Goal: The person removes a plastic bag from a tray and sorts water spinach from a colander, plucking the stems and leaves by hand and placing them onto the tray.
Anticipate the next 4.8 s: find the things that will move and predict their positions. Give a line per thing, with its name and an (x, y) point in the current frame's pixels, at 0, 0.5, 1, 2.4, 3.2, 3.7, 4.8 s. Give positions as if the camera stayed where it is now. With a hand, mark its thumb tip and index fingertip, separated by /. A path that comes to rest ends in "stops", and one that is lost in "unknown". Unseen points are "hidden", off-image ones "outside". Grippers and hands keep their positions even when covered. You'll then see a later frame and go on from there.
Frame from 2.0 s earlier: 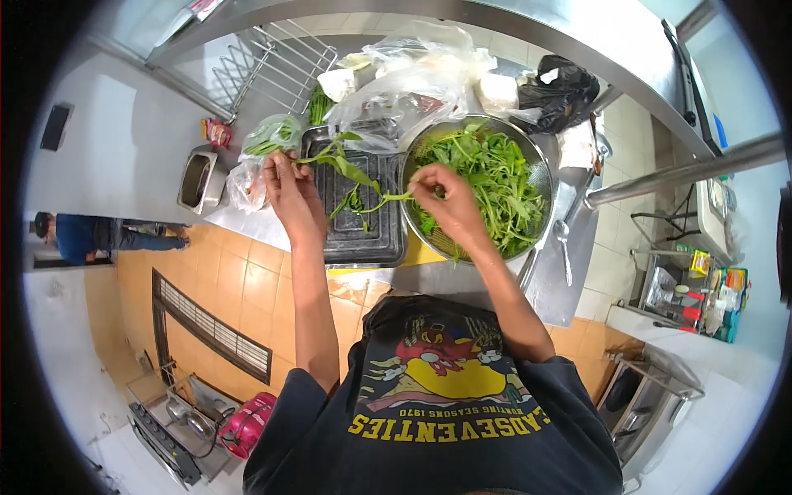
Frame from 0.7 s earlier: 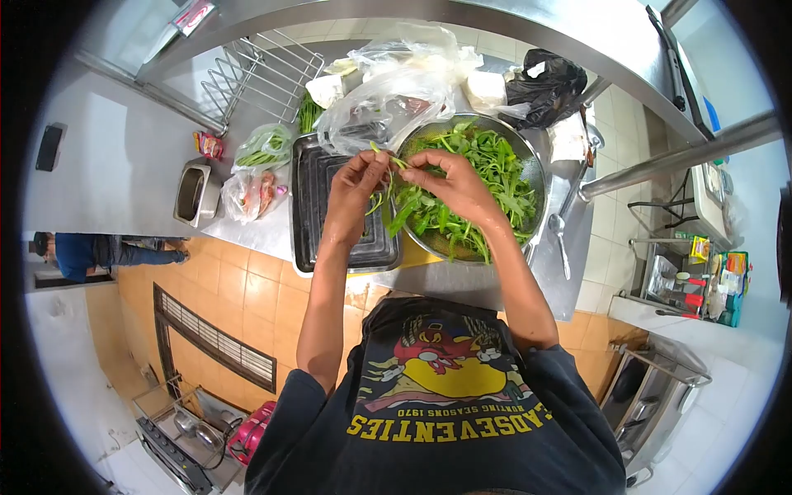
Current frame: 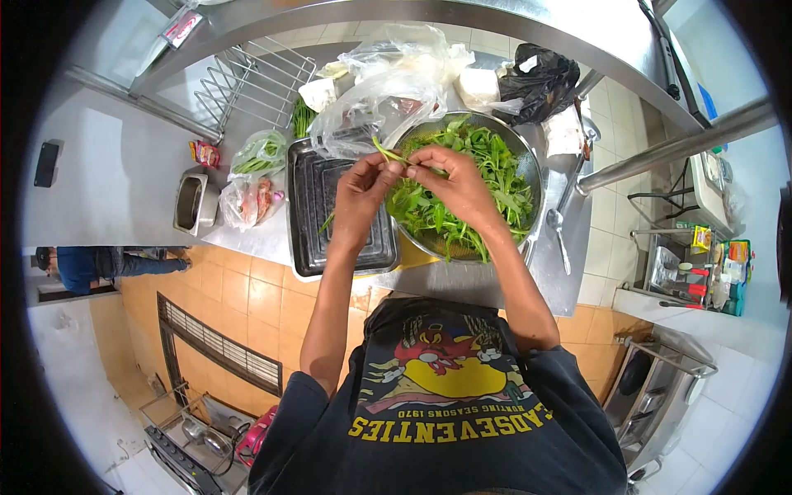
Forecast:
thin leafy water spinach stalk: (395, 161) (412, 162) (410, 171) (398, 172) (360, 202) (335, 212) (359, 217)
left hand: (392, 165)/(398, 158) (408, 172)/(407, 167) (411, 182)/(408, 176) (399, 177)/(403, 168) (358, 178)/(361, 170) (329, 196)/(326, 187) (366, 181)/(364, 176)
right hand: (411, 171)/(408, 169) (422, 168)/(417, 169) (424, 178)/(415, 163) (425, 167)/(424, 158) (458, 151)/(460, 140) (440, 169)/(437, 157) (489, 183)/(486, 172)

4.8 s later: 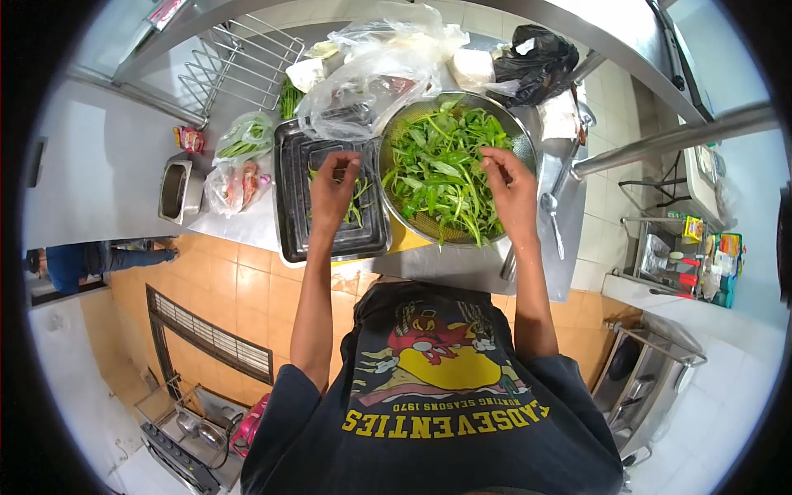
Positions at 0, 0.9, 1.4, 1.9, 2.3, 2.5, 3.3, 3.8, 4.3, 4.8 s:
short leafy water spinach stalk: hidden (416, 104) (437, 134) (436, 151) (424, 146) (413, 146) (433, 152) (379, 149) (285, 173) (322, 164)
left hand: (356, 162)/(355, 157) (386, 99)/(388, 103) (383, 132)/(389, 127) (438, 159)/(437, 147) (418, 153)/(416, 145) (412, 149)/(411, 142) (429, 159)/(421, 153) (397, 148)/(396, 144) (296, 178)/(292, 166) (315, 177)/(314, 172)
right hand: (485, 165)/(482, 153) (497, 155)/(494, 144) (463, 136)/(450, 135) (456, 149)/(451, 145) (477, 150)/(470, 140) (503, 146)/(501, 135) (458, 162)/(460, 150) (458, 156)/(461, 148) (353, 173)/(351, 162) (342, 172)/(338, 161)

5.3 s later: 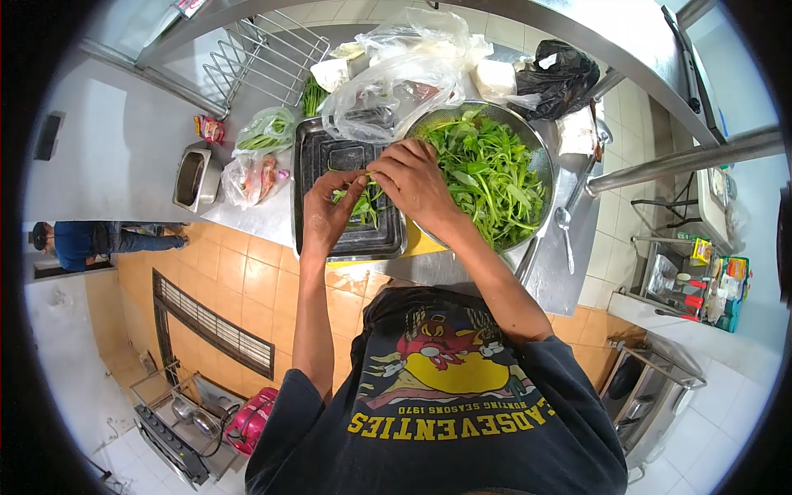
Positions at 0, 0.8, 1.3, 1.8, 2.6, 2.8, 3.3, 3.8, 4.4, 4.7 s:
short leafy water spinach stalk: (365, 173) (367, 173) (347, 179) (355, 195) hidden hidden hidden hidden hidden hidden
long thick water spinach stalk: hidden hidden hidden hidden (497, 156) (508, 141) (574, 118) (513, 138) (500, 145) (468, 159)
left hand: (362, 184)/(359, 176) (361, 177)/(365, 176) (326, 176)/(337, 175) (327, 178)/(324, 172) (406, 174)/(403, 170) (422, 173)/(419, 169) (448, 171)/(445, 163) (459, 172)/(462, 168) (471, 177)/(473, 174) (453, 149)/(461, 154)
right hand: (376, 178)/(375, 172) (376, 177)/(378, 172) (368, 173)/(366, 165) (432, 160)/(429, 153) (515, 183)/(518, 178) (535, 165)/(535, 155) (612, 146)/(608, 130) (539, 156)/(529, 148) (509, 162)/(507, 156) (477, 184)/(478, 173)

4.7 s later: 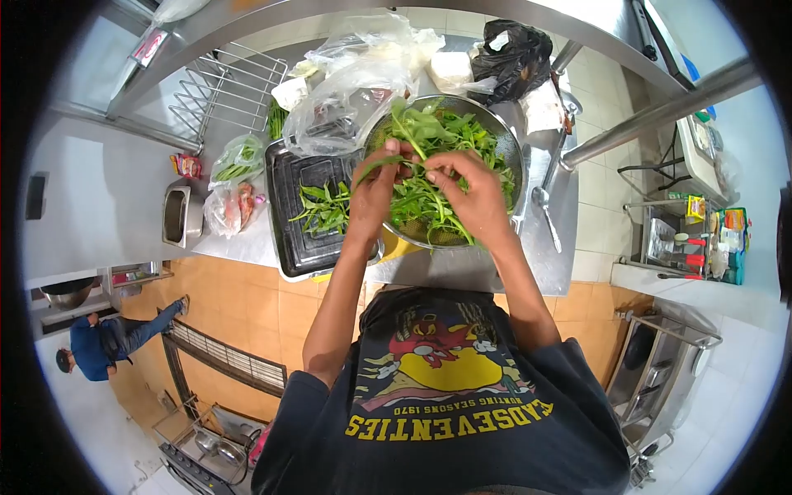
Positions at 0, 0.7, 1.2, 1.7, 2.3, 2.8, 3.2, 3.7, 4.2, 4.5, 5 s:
long thick water spinach stalk: (418, 155) (409, 164) (415, 167) (416, 164) (426, 170) (431, 161) (434, 158) (433, 155) (404, 148) (389, 170) (357, 194)
left hand: (401, 148)/(413, 151) (391, 143)/(401, 147) (414, 193)/(418, 204) (410, 173)/(402, 153) (423, 183)/(421, 165) (426, 175)/(422, 160) (431, 169)/(427, 157) (414, 159)/(414, 155) (389, 150)/(390, 137) (383, 179)/(374, 154) (357, 196)/(354, 183)
right hand: (431, 178)/(431, 167) (458, 184)/(457, 172) (460, 184)/(458, 175) (462, 179)/(460, 171) (460, 173)/(457, 165) (445, 168)/(443, 155) (443, 167)/(444, 157) (463, 152)/(459, 145) (490, 133)/(486, 120) (470, 134)/(469, 129) (420, 128)/(424, 121)

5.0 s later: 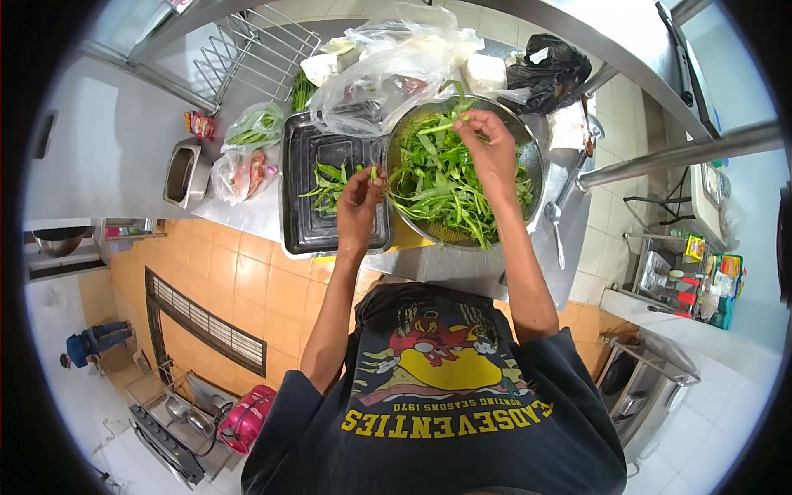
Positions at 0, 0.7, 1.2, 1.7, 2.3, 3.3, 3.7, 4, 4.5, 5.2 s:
long thick water spinach stalk: (379, 179) (352, 197) (441, 164) (454, 137) (450, 141) (451, 144) (511, 139) (492, 154) (438, 134) (406, 143)
left hand: (379, 182)/(377, 168) (328, 185)/(328, 172) (416, 158)/(406, 129) (427, 160)/(423, 146) (430, 164)/(425, 155) (425, 156)/(425, 154) (322, 144)/(320, 136) (309, 168)/(307, 162) (320, 175)/(315, 169) (300, 171)/(303, 163)
right hand: (456, 125)/(460, 119) (373, 185)/(374, 178) (464, 170)/(465, 166) (508, 139)/(503, 125) (480, 154)/(482, 138) (472, 150)/(473, 145) (534, 130)/(534, 123) (500, 146)/(505, 136) (464, 141)/(465, 130) (433, 145)/(432, 135)

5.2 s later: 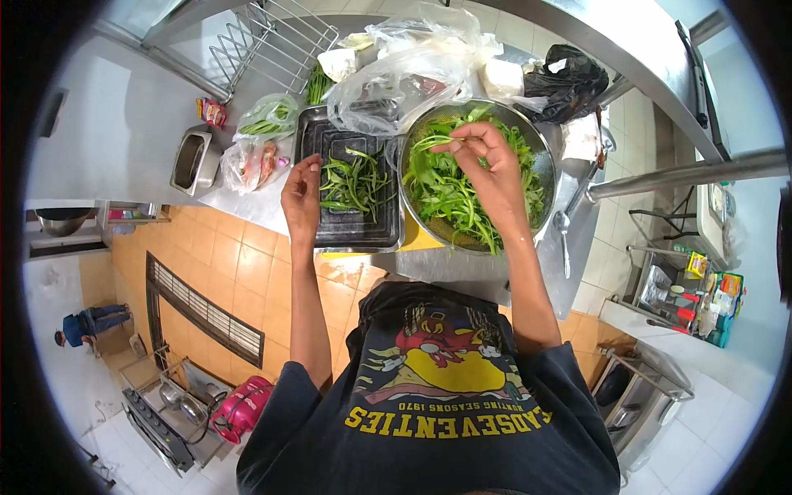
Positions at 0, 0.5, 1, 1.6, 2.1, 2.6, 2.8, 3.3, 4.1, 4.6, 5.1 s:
long thick water spinach stalk: (427, 145) (378, 162) (385, 162) (401, 157) (404, 149) (433, 147) (408, 155) (365, 166) (376, 178) stops
long curved water spinach stalk: hidden hidden hidden hidden hidden hidden hidden hidden (492, 206) (526, 168) (571, 138)
left hand: (314, 165)/(317, 157) (375, 174)/(370, 156) (370, 164)/(376, 161) (384, 156)/(386, 149) (384, 160)/(385, 155) (320, 161)/(321, 154) (314, 175)/(314, 164) (333, 184)/(329, 180) (411, 178)/(410, 171) (456, 181)/(456, 179) (510, 191)/(493, 143)
right hand: (453, 148)/(453, 139) (395, 156)/(393, 144) (409, 164)/(407, 157) (417, 166)/(411, 158) (406, 157)/(410, 148) (439, 148)/(443, 136) (406, 154)/(410, 141) (370, 168)/(377, 156) (501, 206)/(504, 199) (537, 164)/(538, 161) (605, 151)/(610, 142)

